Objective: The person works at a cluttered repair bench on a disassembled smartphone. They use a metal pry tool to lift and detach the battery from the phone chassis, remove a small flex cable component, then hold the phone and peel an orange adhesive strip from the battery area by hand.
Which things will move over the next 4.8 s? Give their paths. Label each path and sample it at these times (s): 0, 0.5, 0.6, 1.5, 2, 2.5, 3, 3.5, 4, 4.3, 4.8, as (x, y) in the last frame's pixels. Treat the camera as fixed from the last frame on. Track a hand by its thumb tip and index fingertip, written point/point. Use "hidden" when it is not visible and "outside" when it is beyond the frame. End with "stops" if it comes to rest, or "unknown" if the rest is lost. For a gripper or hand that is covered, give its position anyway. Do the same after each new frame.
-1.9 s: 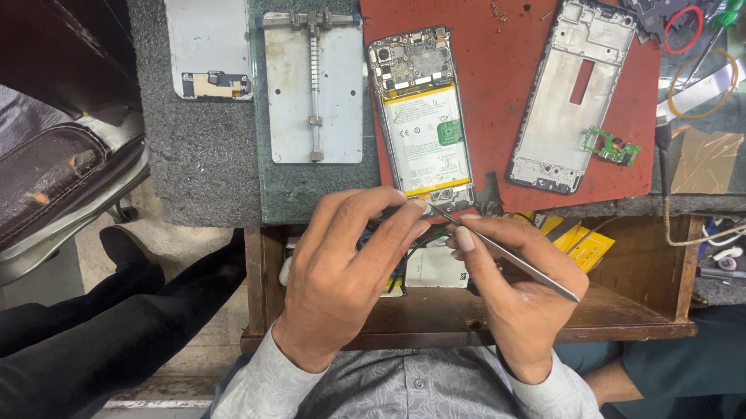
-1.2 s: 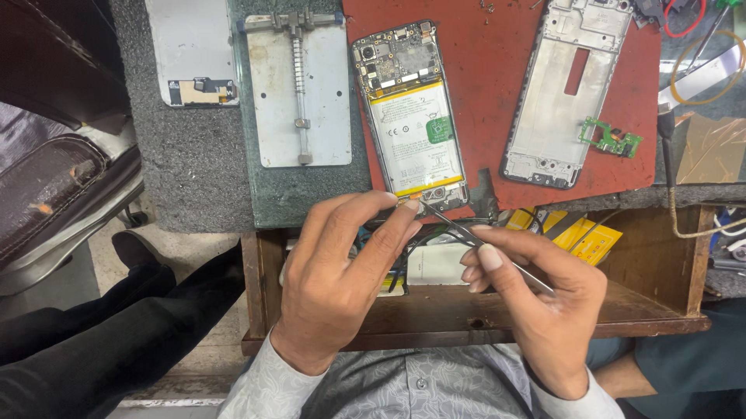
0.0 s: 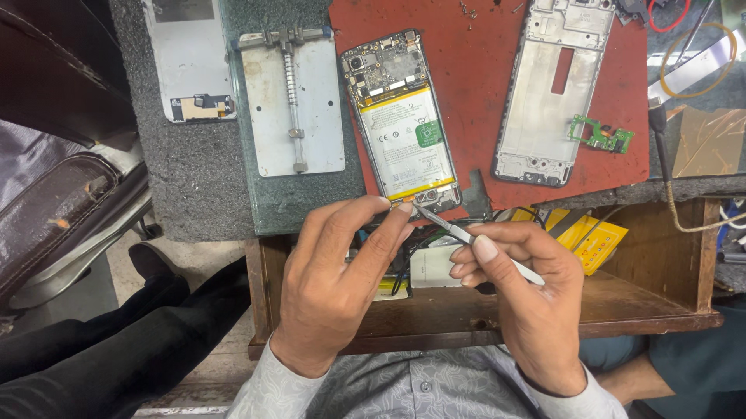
left hand: (401, 237)/(403, 206) (401, 237)/(406, 202) (403, 237)/(406, 202) (400, 237)/(408, 204) (403, 237)/(408, 205) (400, 234)/(394, 197) (402, 231)/(394, 202) (404, 235)/(408, 202) (391, 244)/(409, 203) (394, 245)/(409, 204) (403, 234)/(386, 189)

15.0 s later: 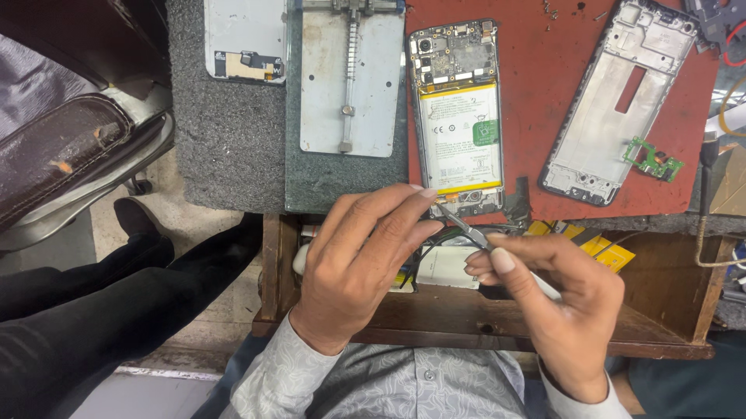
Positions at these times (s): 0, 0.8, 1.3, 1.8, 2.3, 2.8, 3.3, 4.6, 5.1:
metal tweezers: (498, 251) (494, 253) (495, 246) (497, 252) (497, 252) (502, 253) (500, 247) (514, 262) (518, 245)
left hand: (434, 229)/(428, 191) (434, 229)/(428, 191) (435, 228)/(429, 191) (433, 228)/(428, 190) (433, 228)/(427, 190) (435, 227)/(430, 190) (436, 231)/(429, 191) (433, 229)/(432, 196) (416, 235)/(431, 206)
right hand: (503, 256)/(499, 244) (500, 258)/(495, 243) (507, 250)/(494, 241) (501, 255)/(497, 242) (505, 256)/(496, 242) (510, 254)/(501, 240) (514, 250)/(500, 237) (500, 260)/(508, 235) (509, 249)/(516, 232)

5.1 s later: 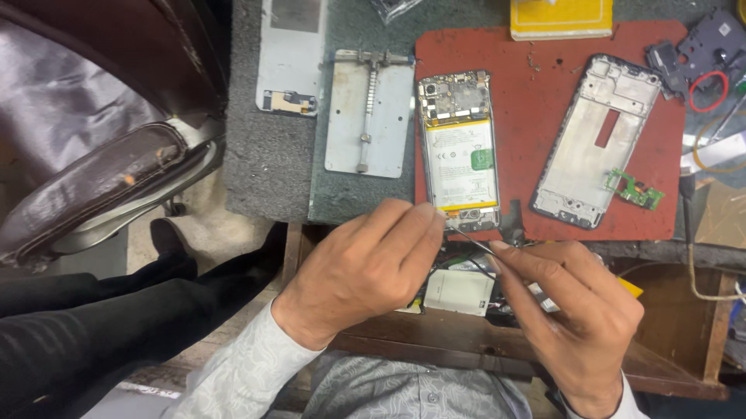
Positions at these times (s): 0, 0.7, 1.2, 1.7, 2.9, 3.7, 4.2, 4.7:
metal tweezers: (508, 258) (497, 265) (492, 269) (487, 268) (474, 270) (475, 274) (481, 271) (484, 269)
left hand: (416, 244)/(429, 217) (420, 231)/(425, 225) (432, 235)/(433, 220) stops
right hand: (501, 263)/(506, 245) (499, 274)/(494, 258) (487, 281)/(491, 260) (484, 280)/(489, 261) (472, 286)/(473, 266) (480, 280)/(462, 267) (481, 275)/(466, 263) (485, 274)/(468, 260)

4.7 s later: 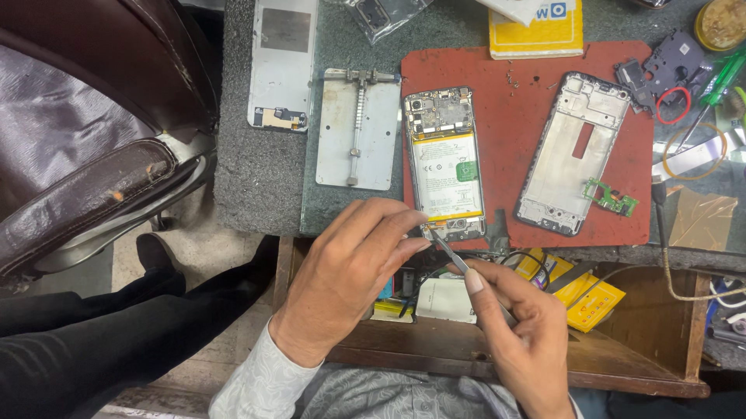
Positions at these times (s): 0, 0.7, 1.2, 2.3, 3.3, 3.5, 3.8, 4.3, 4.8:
metal tweezers: (472, 276) (474, 274) (473, 267) (471, 271) (555, 282) (568, 278) (596, 273) (568, 268) (560, 266)
empty silver phone frame: (572, 154) (572, 154) (572, 154) (572, 154) (572, 154) (572, 154) (573, 154) (550, 148) (550, 150)
small orange flex cable: (430, 227) (430, 227) (429, 226) (432, 226) (549, 234) (553, 238) (579, 227) (545, 223) (543, 221)
left hand: (420, 251)/(417, 217) (419, 247)/(417, 216) (419, 249)/(416, 218) (417, 249)/(415, 219) (483, 250)/(492, 219) (519, 243)/(541, 197) (527, 233)/(566, 183) (535, 245)/(559, 189) (519, 307)/(515, 285)
right hand: (473, 281)/(457, 267) (474, 274)/(458, 267) (485, 268)/(452, 274) (473, 276)/(455, 263) (565, 293)/(535, 285) (574, 287)/(564, 271) (595, 278)/(599, 260) (563, 275)/(585, 257) (556, 272)/(579, 257)

